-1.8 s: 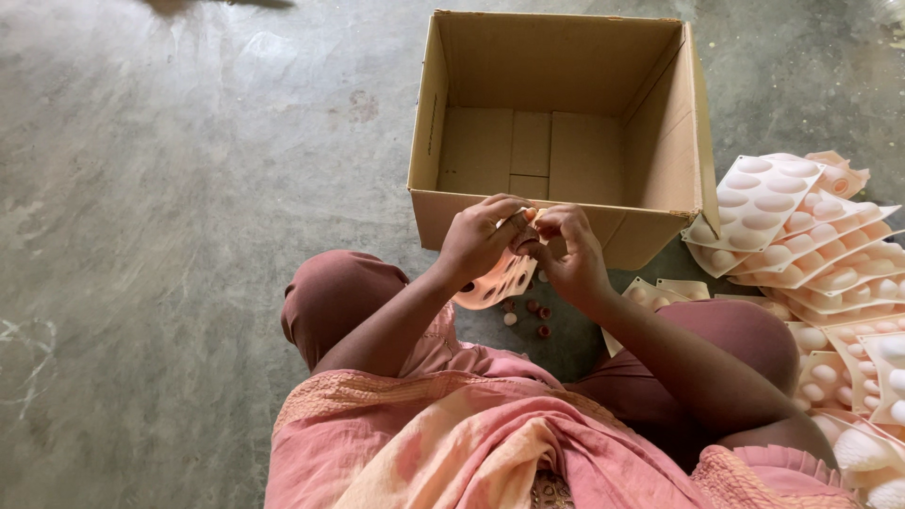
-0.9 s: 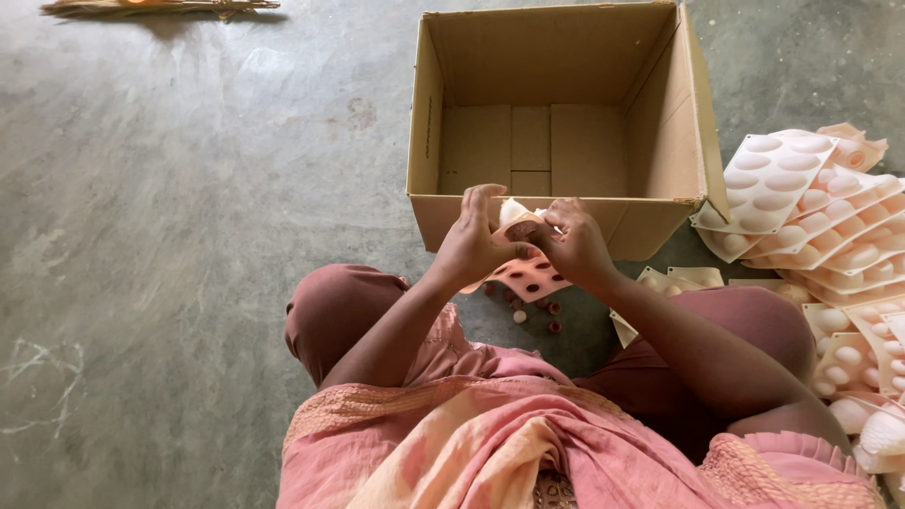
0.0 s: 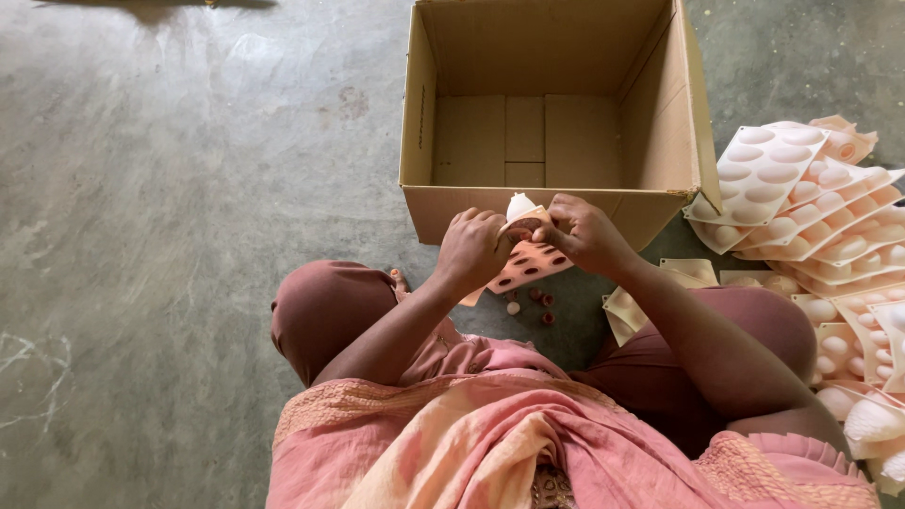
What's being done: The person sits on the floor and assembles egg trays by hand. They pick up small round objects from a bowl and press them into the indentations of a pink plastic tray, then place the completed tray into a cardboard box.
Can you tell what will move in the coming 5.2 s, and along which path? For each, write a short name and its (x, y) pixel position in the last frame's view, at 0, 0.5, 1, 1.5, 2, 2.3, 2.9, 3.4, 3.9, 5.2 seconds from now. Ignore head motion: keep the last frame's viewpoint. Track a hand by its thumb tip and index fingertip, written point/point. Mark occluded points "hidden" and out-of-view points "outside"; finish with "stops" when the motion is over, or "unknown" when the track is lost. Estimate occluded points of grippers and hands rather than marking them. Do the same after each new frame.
pale pink silicone tray with pointed cavities: (525, 254) (517, 264) (511, 271) (521, 260) (514, 257) (511, 255) (501, 278) (505, 276) (509, 276) (508, 264)
left hand: (516, 230)/(505, 231) (530, 242)/(494, 246) (518, 233)/(498, 238) (512, 238)/(494, 238) (510, 236)/(494, 238) (507, 236)/(493, 236) (517, 249)/(500, 243) (515, 256)/(501, 251) (517, 256)/(502, 256) (508, 238)/(496, 251)
right hand: (534, 233)/(536, 226) (531, 221)/(536, 226) (522, 249)/(533, 239) (524, 246)/(549, 232) (514, 256)/(534, 251) (509, 264)/(532, 261) (513, 244)/(516, 205) (513, 227)/(521, 224) (512, 226)/(515, 226) (523, 230)/(522, 222)

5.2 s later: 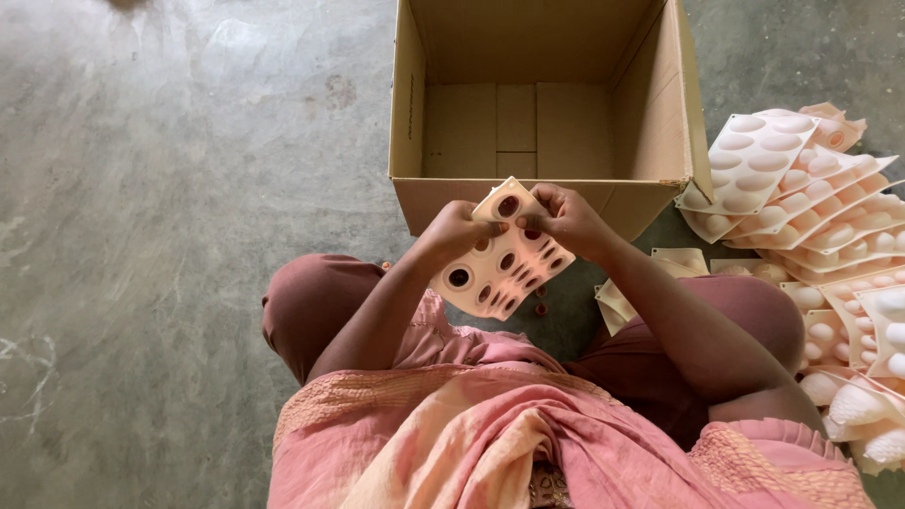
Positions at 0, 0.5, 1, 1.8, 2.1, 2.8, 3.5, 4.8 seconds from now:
pale pink silicone tray with pointed cavities: (503, 254) (498, 260) (500, 260) (506, 256) (521, 225) (463, 185) (409, 112) (452, 160)
left hand: (504, 228)/(492, 241) (514, 223)/(489, 243) (508, 215)/(489, 240) (509, 251)/(497, 235) (514, 249)/(502, 203) (444, 187)/(433, 173) (404, 95)/(390, 76) (449, 224)/(450, 217)
right hand: (519, 220)/(518, 211) (515, 218)/(528, 218) (513, 225)/(522, 219) (527, 225)/(532, 220) (538, 207)/(544, 204) (568, 190)/(555, 174) (571, 227)/(561, 217) (546, 232)/(534, 215)

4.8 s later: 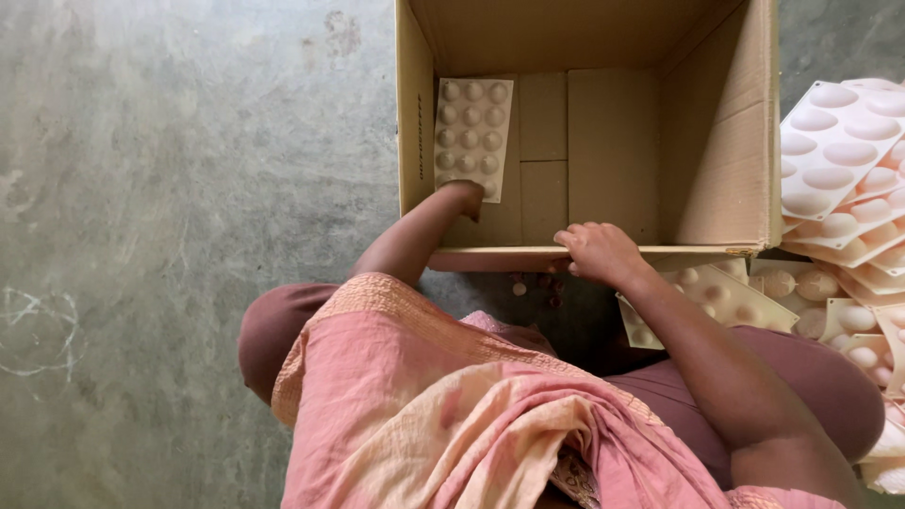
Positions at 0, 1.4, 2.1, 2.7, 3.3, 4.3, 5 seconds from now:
open cardboard box: (580, 127) (589, 121) (570, 121) (589, 134) (580, 127) (602, 121) (575, 147)
left hand: (467, 216)/(468, 203) (478, 206)/(475, 196) (471, 204)/(466, 199) (598, 214)/(574, 191) (580, 237)/(564, 220) (581, 241)/(562, 221) (590, 256)/(577, 221)
right hand: (573, 265)/(562, 242) (577, 274)/(568, 256) (566, 254)/(566, 248) (587, 242)/(623, 220) outside outside outside

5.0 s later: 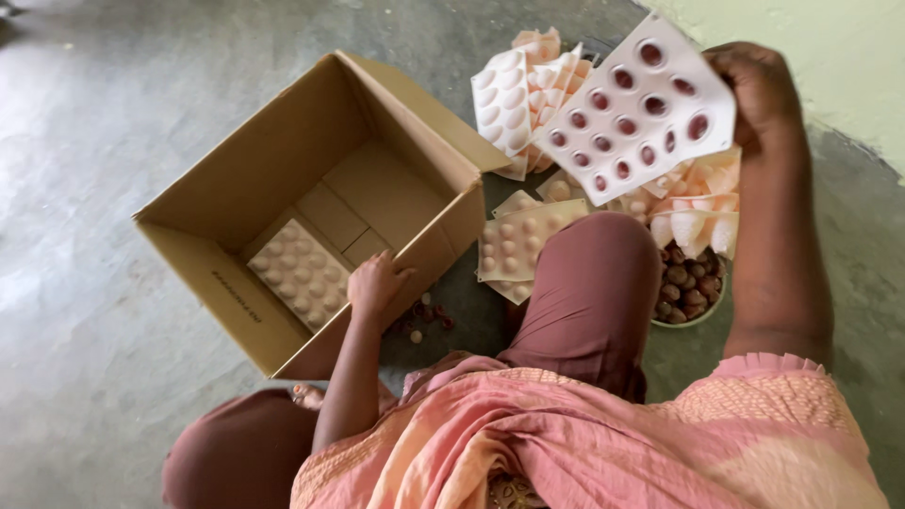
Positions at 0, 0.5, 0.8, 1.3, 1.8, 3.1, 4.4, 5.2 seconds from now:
open cardboard box: (314, 212) (230, 256) stops
pale pink silicone tray with round cavities: (639, 110) (480, 217) (412, 233) (359, 248) (336, 251) (347, 267) (356, 273) (316, 276)
left hand: (415, 271)/(391, 258) (417, 284)/(395, 208) (376, 279)/(393, 249) (335, 274)/(346, 247) (340, 275)/(337, 252) (310, 266)/(329, 256) (340, 254)/(351, 250) (291, 267)/(303, 263)
right hand: (711, 59)/(702, 61) (501, 158)/(488, 155) (399, 129)/(396, 134) (374, 184)/(370, 178) (355, 255)/(335, 236) (371, 256)/(380, 243) (363, 277)/(349, 273) (437, 257)/(440, 258)

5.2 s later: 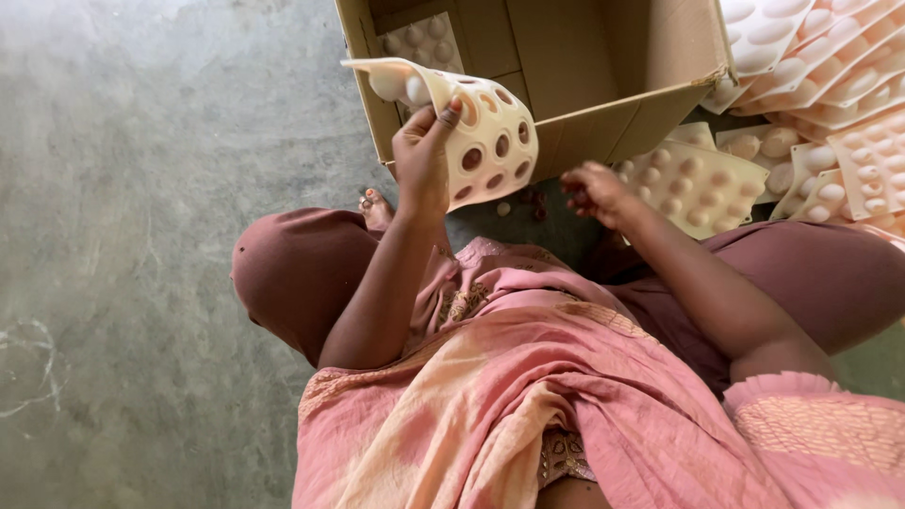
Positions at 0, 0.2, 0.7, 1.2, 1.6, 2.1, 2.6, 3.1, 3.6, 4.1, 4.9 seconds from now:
pale pink silicone tray with round cavities: (471, 130) (466, 131) (465, 135) (480, 139) (493, 152) (490, 150) (496, 155) (478, 151) (494, 149) (496, 154) (487, 151)
small reddish-brown round piece: hidden hidden hidden hidden hidden hidden hidden (481, 191) (495, 191) (499, 199) (496, 193)
left hand: (452, 104)/(462, 106) (442, 105)/(452, 104) (448, 113)/(457, 108) (476, 143)/(465, 104) (491, 157)/(480, 114) (503, 173)/(490, 118) (497, 171)/(479, 115) (470, 148)/(449, 98) (480, 148)/(438, 101) (484, 157)/(440, 104) (478, 149)/(430, 103)
right hand: (568, 175)/(569, 177) (543, 196)/(541, 199) (551, 154)/(552, 150) (506, 196)/(519, 159) (502, 181)/(499, 152) (500, 190)/(507, 162) (510, 190)/(506, 165) (528, 191)/(529, 182) (493, 207)/(497, 181) (496, 212)/(503, 195) (489, 221)/(493, 182)

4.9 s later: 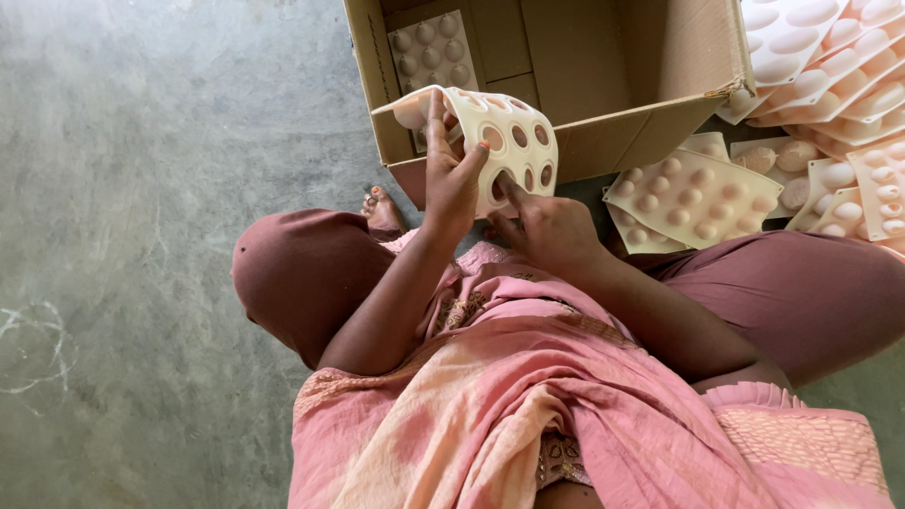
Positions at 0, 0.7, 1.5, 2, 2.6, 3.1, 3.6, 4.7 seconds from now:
pale pink silicone tray with round cavities: (495, 144) (498, 147) (504, 145) (504, 146) (494, 144) (484, 156) (459, 152) (487, 153)
small reddish-brown round piece: (502, 188) (502, 199) hidden hidden (499, 193) (532, 177) hidden hidden
left hand: (486, 142)/(438, 90) (488, 156)/(444, 91) (487, 158)/(442, 92) (492, 162)/(456, 91) (479, 153)/(435, 90) (462, 152)/(422, 92) (434, 132)/(389, 90) (433, 143)/(404, 80)
right hand: (493, 218)/(500, 178) (494, 199)/(498, 193) (497, 207)/(497, 191) (497, 221)/(504, 203) (494, 215)/(493, 168) (549, 171)/(526, 162) (545, 203)/(542, 210) (545, 196)/(534, 172)

